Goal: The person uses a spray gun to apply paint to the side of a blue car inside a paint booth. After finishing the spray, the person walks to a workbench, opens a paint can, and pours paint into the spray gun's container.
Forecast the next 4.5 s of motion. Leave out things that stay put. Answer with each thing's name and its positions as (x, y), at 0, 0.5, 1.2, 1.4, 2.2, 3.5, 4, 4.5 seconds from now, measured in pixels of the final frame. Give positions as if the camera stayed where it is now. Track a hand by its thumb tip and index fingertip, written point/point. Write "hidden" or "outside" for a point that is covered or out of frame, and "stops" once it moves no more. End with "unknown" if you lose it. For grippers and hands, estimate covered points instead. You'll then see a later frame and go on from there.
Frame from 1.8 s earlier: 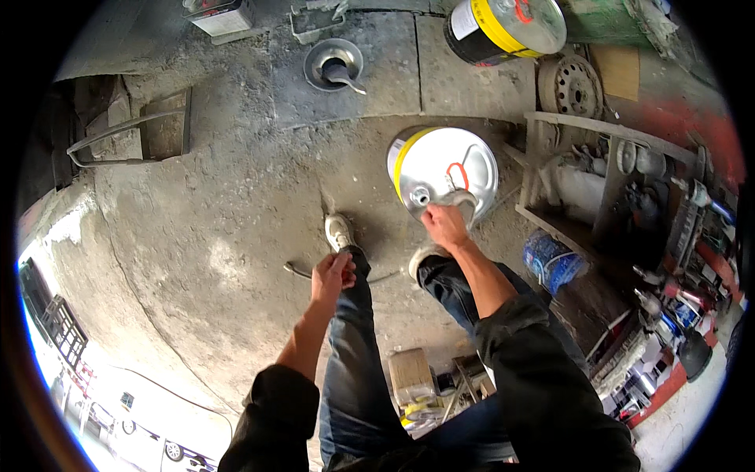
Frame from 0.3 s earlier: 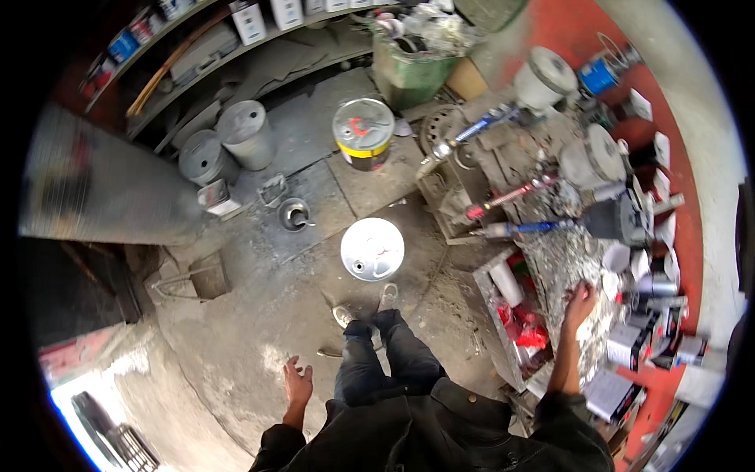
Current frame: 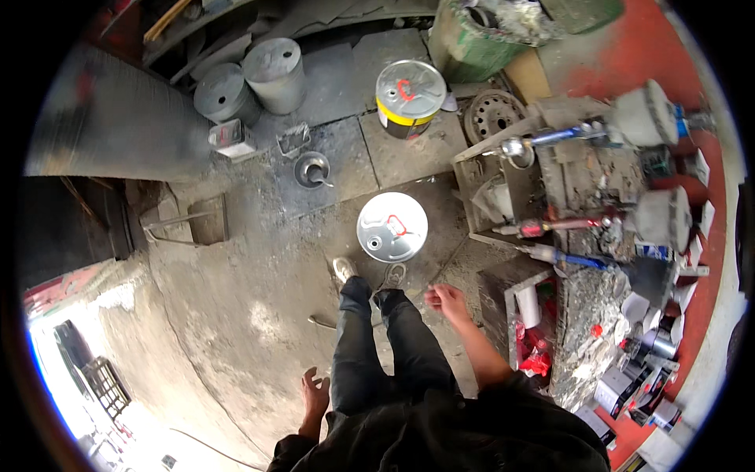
black drum with yellow band and silver top: (392, 227) (392, 223) (383, 184) (379, 169) (376, 143) stops
black drum with yellow band and silver top: (409, 98) (409, 98) (409, 98) (409, 98) (423, 96) (516, 112) (510, 107) (510, 107)
left hand: (326, 380)/(314, 370) (322, 395)/(318, 391) (311, 360)/(312, 360) (316, 359)/(317, 356) (328, 332)/(330, 334) (329, 325)/(332, 329) (342, 300)/(345, 301) (343, 309)/(347, 311)
right hand: (438, 286)/(431, 289) (394, 223)/(400, 219) (380, 188)/(388, 192) (372, 181)/(378, 183) (409, 100)/(414, 99) (527, 113)/(537, 115) (415, 117)/(413, 111) (365, 143)/(372, 146)

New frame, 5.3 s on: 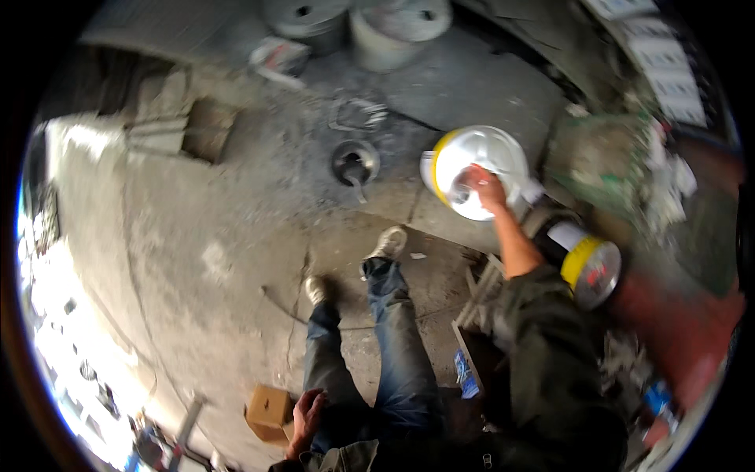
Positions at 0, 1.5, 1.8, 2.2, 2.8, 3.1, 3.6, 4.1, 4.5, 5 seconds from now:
blue spray gun with gray cup: hidden outside outside (347, 415) (318, 259) (323, 231) (344, 246) (319, 211) (295, 224) (323, 241)
round gray cup lid: hidden outside outside (380, 355) (292, 259) (294, 219) (311, 183) (307, 188) stops
left hand: (320, 396)/(322, 391) (274, 404)/(280, 395) (269, 417)/(272, 407) (243, 423)/(229, 405) (303, 275)/(307, 256) (298, 215)/(297, 202) (300, 177)/(303, 176) (318, 234)/(316, 223) (301, 244)/(295, 239) (319, 256)/(311, 255)
right hand: (470, 182)/(473, 175) (525, 447)/(523, 447) (491, 471)/(494, 469) (363, 398)/(372, 386) (343, 266)/(338, 253) (347, 242)/(347, 230) (365, 246)/(366, 234) (312, 246)/(322, 219) (429, 211)/(430, 205) (496, 166)/(507, 165)

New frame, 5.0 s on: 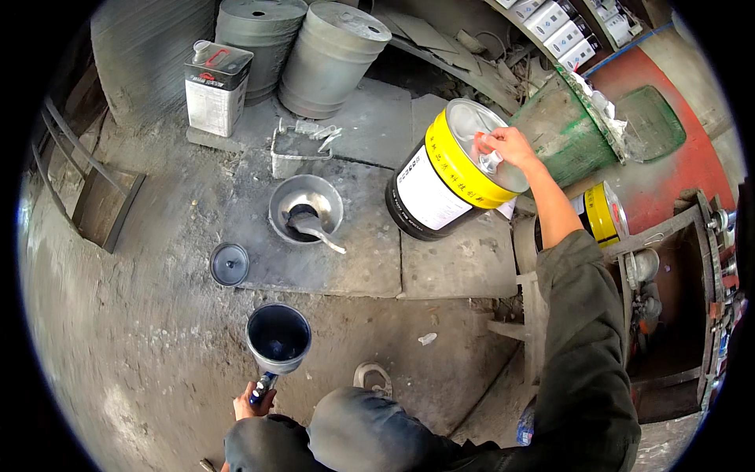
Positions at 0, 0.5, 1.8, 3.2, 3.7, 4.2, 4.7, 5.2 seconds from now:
black drum with yellow band and silver top: (454, 169) (463, 180) (400, 276) (471, 197) (452, 192) stops
blue spray gun with gray cup: (272, 359) (318, 358) (305, 369) (310, 346) (239, 391) (226, 403) (223, 400) (220, 433)
round gray cup lid: (230, 263) (230, 263) (230, 263) (230, 263) (230, 263) (232, 262) (183, 281) (189, 281)
left hand: (274, 393)/(260, 394) (299, 390)/(286, 387) (288, 400)/(276, 400) (293, 374)/(280, 371) (246, 415)/(239, 422) (238, 427)/(234, 436) (240, 428)/(236, 435) (235, 451)/(235, 463)
right hand: (483, 139)/(488, 142) (491, 148)/(486, 162) (356, 314)/(363, 335) (500, 161)/(494, 178) (498, 133)/(506, 127) (240, 287)/(241, 234) (234, 303)/(218, 251) (203, 297)/(179, 262)

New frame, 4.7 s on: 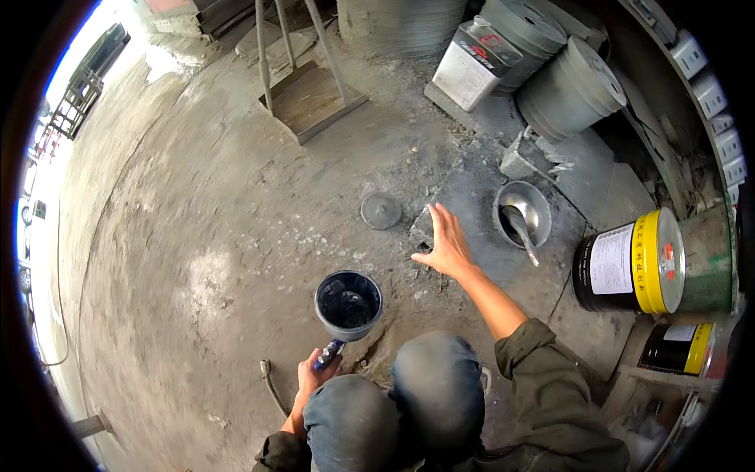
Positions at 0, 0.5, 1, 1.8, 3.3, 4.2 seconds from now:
blue spray gun with gray cup: (341, 327) (313, 352) (351, 308) (399, 284) (382, 299) (442, 219)
round gray cup lid: (381, 210) (379, 212) (369, 252) (422, 253) (387, 294) hidden
left hand: (339, 358)/(328, 361) (317, 374)/(305, 383) (341, 340)/(327, 346) (372, 316)/(357, 316) (370, 322)/(355, 323) (297, 364)/(287, 356)
right hand: (417, 255)/(433, 205) (381, 233)/(375, 191) (390, 275)/(369, 227) (441, 291)/(414, 223) (396, 314)/(378, 244) (435, 243)/(449, 249)

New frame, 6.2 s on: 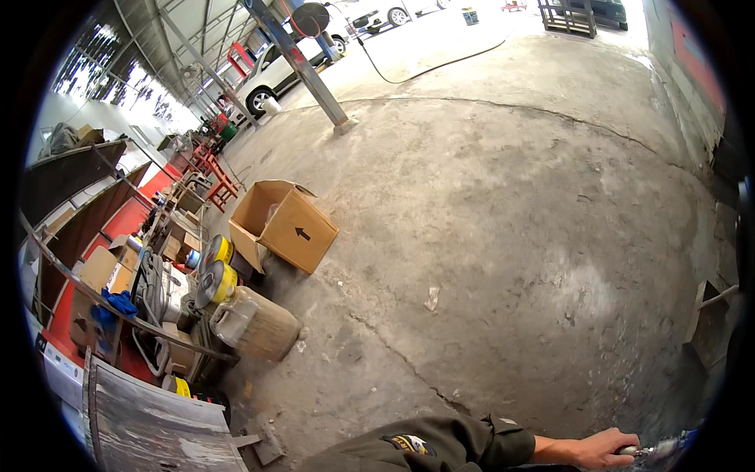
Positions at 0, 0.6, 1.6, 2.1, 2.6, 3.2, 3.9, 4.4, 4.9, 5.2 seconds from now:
air hose with metal coupler: (625, 451) (545, 461) outside outside outside outside hidden hidden (613, 464) (597, 461)
left hand: (626, 462)/(626, 455) outside (635, 446)/(638, 442) unknown

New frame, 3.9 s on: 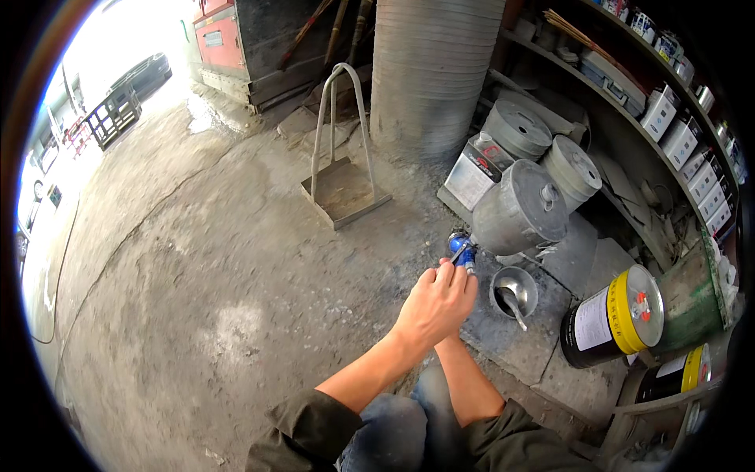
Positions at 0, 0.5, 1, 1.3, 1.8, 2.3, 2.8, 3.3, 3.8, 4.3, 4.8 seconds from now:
blue spray gun with gray cup: (479, 240) (471, 237) (476, 237) (480, 234) (478, 240) (470, 252) (418, 326) (427, 355) (434, 364) (423, 350) (439, 345)
round gray cup lid: (540, 201) (535, 197) (548, 201) (554, 207) (551, 222) (537, 181) (414, 283) (425, 324) (438, 336) (420, 322) (423, 317)
air hose with metal coupler: hidden hidden (381, 356) (375, 369) (372, 372) (326, 371) (335, 409) stops
left hand: (466, 287)/(457, 289) (458, 285)/(446, 290) (403, 356)/(395, 347) (390, 378)/(389, 358) (383, 363)/(389, 362) (334, 375)/(328, 367) (327, 334)/(322, 326) (434, 346)/(448, 322) (441, 359)/(461, 335) (438, 334)/(438, 304) (436, 347)/(439, 294)
right hand: (460, 268)/(451, 251) (445, 274)/(443, 259) (444, 262)/(442, 265) (458, 260)/(456, 262) (454, 264)/(460, 281) (461, 294)/(468, 302) (426, 355)/(428, 352) (440, 371)/(429, 349) (450, 380)/(441, 357) (437, 376)/(437, 350) (450, 368)/(453, 344)

